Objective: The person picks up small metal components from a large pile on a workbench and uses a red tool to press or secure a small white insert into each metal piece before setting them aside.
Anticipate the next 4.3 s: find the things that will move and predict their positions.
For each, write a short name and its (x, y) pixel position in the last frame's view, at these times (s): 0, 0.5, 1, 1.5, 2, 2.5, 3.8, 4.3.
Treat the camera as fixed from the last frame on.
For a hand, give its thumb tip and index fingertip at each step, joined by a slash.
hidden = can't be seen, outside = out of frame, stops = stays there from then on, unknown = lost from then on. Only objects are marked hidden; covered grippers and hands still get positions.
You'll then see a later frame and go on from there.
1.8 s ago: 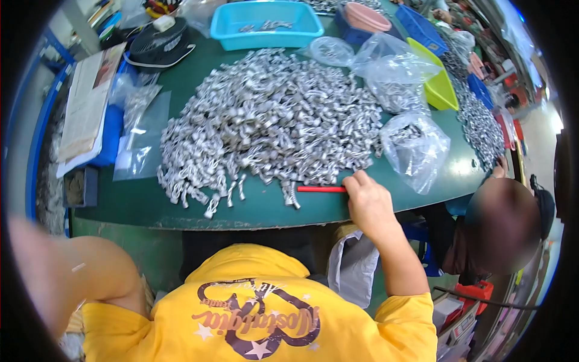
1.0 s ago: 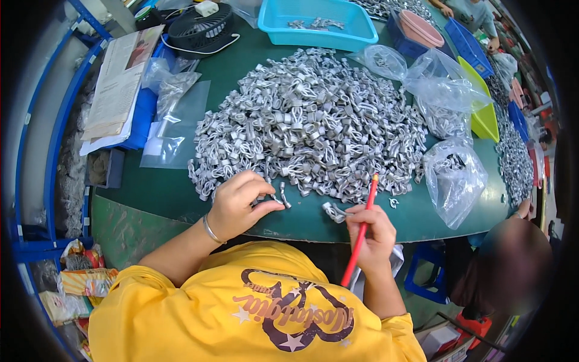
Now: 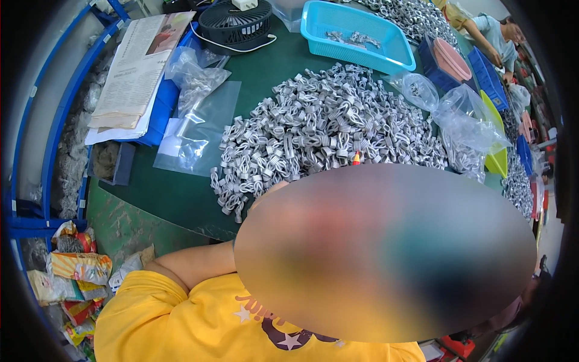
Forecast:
red pencil: (356, 160) (345, 228) (345, 233) (340, 243) (343, 250) (338, 252) (354, 243) (357, 236)
knot-shaped metal piece: hidden hidden hidden hidden hidden hidden (308, 234) (310, 220)
curved slotted metal piece: hidden hidden hidden hidden hidden hidden (324, 227) (316, 216)
left hand: (303, 212)/(303, 209) (310, 214)/(309, 200) (299, 210)/(294, 195) (319, 234)/(318, 228) (297, 233)/(296, 223) (294, 234)/(293, 224) (309, 246)/(308, 225) (308, 238)/(296, 238)
right hand: (313, 221)/(343, 201) (319, 220)/(339, 217) (315, 224)/(338, 222) (312, 233)/(328, 234) (308, 247)/(334, 241) (312, 239)/(331, 240) (319, 238)/(349, 233) (308, 250)/(349, 226)

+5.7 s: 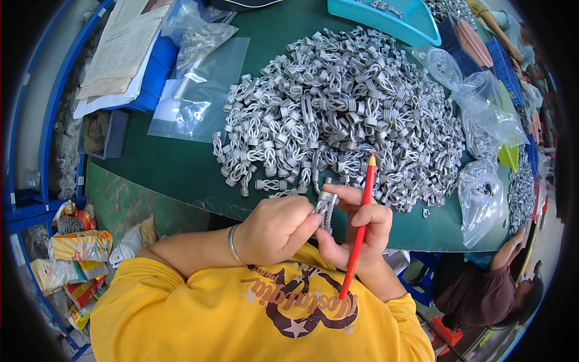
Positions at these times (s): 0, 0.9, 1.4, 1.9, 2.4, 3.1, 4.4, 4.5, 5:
knot-shaped metal piece: (320, 205) hidden hidden hidden hidden (321, 204) (310, 188) (310, 187) hidden
curved slotted metal piece: (328, 210) hidden hidden hidden hidden (329, 199) (322, 199) (324, 197) (328, 204)
left hand: (317, 218)/(304, 222) (323, 211)/(331, 202) (316, 215)/(332, 195) (308, 230)/(320, 221) (315, 220)/(318, 220) (322, 207)/(313, 206) (300, 193)/(304, 187) (301, 194)/(307, 186) (302, 202)/(315, 190)
right hand: (314, 234)/(355, 218) (312, 249)/(354, 223) (322, 244)/(363, 218) (312, 234)/(357, 224) (310, 229)/(348, 222) (320, 223)/(353, 212) (331, 213)/(357, 217) (331, 209)/(358, 214) (326, 215)/(356, 217)

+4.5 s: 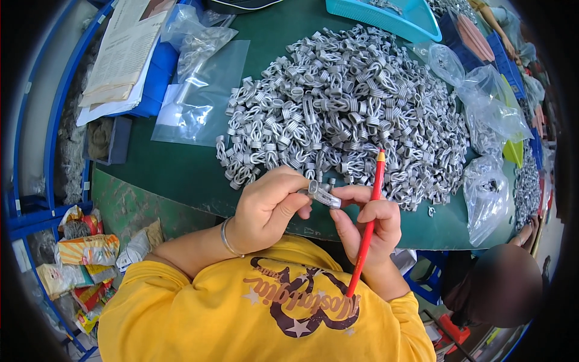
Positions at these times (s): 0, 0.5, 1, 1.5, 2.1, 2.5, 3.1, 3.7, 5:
red pencil: (369, 224) (369, 228) (366, 229) (373, 227) (366, 235) (368, 232) (362, 232) (356, 228) (360, 237)
knot-shaped metal piece: (313, 188) hidden hidden hidden hidden hidden (318, 209) hidden (325, 212)
curved slotted metal piece: (327, 198) (331, 205) (327, 215) (325, 211) (320, 222) (328, 243) (325, 221) (326, 217) (331, 221)
left hand: (303, 196)/(310, 188) (305, 204)/(318, 191) (311, 211)/(319, 202) (314, 210)/(319, 200) (312, 221)/(314, 221) (318, 247)/(333, 238) (320, 212)/(315, 216) (321, 208)/(316, 216) (325, 223)/(307, 230)
right hand: (335, 210)/(362, 215) (330, 216)/(360, 217) (326, 223)/(356, 225) (329, 224)/(361, 222) (324, 259)/(350, 234) (336, 282)/(356, 241) (310, 242)/(350, 226) (310, 234)/(348, 219) (308, 248)/(352, 224)

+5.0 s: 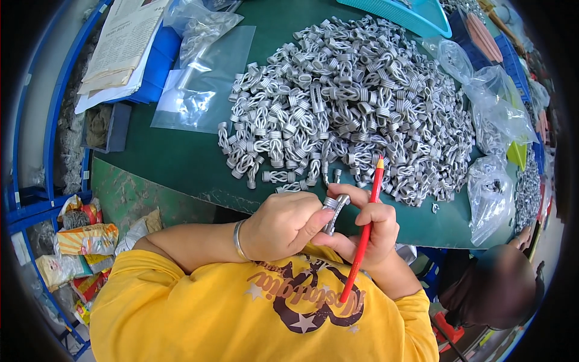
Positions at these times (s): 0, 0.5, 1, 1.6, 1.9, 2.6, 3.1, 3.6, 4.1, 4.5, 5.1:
red pencil: (365, 231) (358, 231) (370, 223) (380, 212) (392, 191) (419, 181) (399, 174) (411, 175) (440, 163) (521, 111) (428, 114)
knot-shaped metal piece: (329, 205) (325, 203) (333, 183) hidden hidden hidden hidden hidden hidden hidden hidden
curved slotted metal piece: (336, 214) (330, 212) (346, 188) (310, 103) (336, 125) (358, 146) (351, 158) (354, 148) (412, 122) hidden hidden
left hand: (329, 215)/(311, 223) (325, 208)/(309, 216) (332, 193)/(321, 189) (314, 112)/(308, 94) (305, 126)/(307, 119) (329, 154)/(333, 133) (342, 179)/(347, 148) (333, 151)/(337, 129) (328, 159)/(333, 146) (328, 159)/(331, 150) (336, 135)/(347, 111)
right hand: (311, 241)/(357, 217) (309, 235)/(351, 221) (323, 215)/(362, 210) (356, 187)/(379, 195) (362, 165)/(388, 166) (387, 155)/(413, 148) (354, 159)/(389, 167) (359, 169)/(404, 159) (421, 140)/(438, 149) (523, 104)/(528, 104) (410, 101)/(428, 99)

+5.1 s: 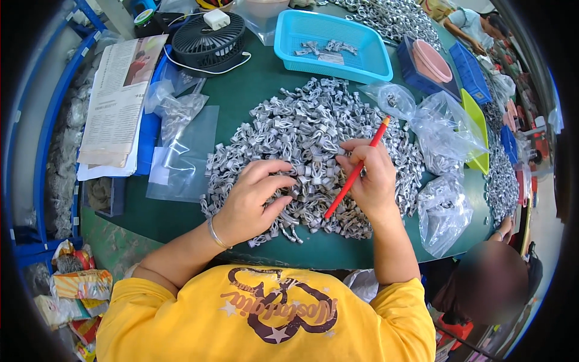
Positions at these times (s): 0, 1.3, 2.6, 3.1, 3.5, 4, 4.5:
red pencil: (358, 168) (346, 225) (346, 233) (342, 227) (341, 227) (335, 225) (354, 230)
left hand: (285, 198)/(290, 181) (288, 217)/(290, 196) (292, 213)/(291, 208) (296, 228)/(288, 220) (296, 226)/(288, 220) (296, 228)/(301, 202) (298, 233)/(304, 204)
right hand: (344, 159)/(356, 158) (322, 213)/(342, 208) (315, 220)/(347, 217) (317, 213)/(342, 208) (316, 212)/(342, 208) (309, 212)/(336, 210) (342, 208)/(349, 198)

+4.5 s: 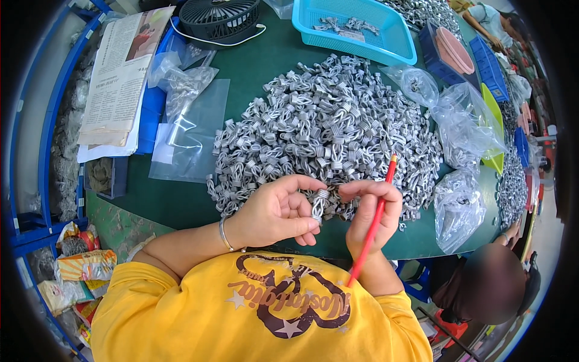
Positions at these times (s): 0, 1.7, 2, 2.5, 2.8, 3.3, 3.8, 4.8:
red pencil: (375, 222) (367, 231) (360, 234) (400, 193) (417, 173) (361, 233) (366, 237) (357, 241)
knot-shaped metal piece: (318, 205) (317, 209) (333, 224) hidden hidden hidden hidden hidden
knot-shaped metal piece: hidden hidden hidden hidden hidden (342, 211) (333, 214) (326, 210)
left hand: (313, 221)/(322, 189) (312, 227)/(319, 192) (311, 231)/(319, 190) (301, 221)/(312, 187) (300, 217)/(309, 203) (309, 211)/(318, 198) (304, 214)/(310, 195) (307, 204)/(316, 199)
right hand: (363, 197)/(371, 186) (349, 196)/(346, 192) (343, 212)/(353, 211) (455, 201)/(458, 207) (386, 189)/(398, 192) (335, 223)/(361, 211) (344, 211)/(358, 204) (327, 222)/(357, 222)

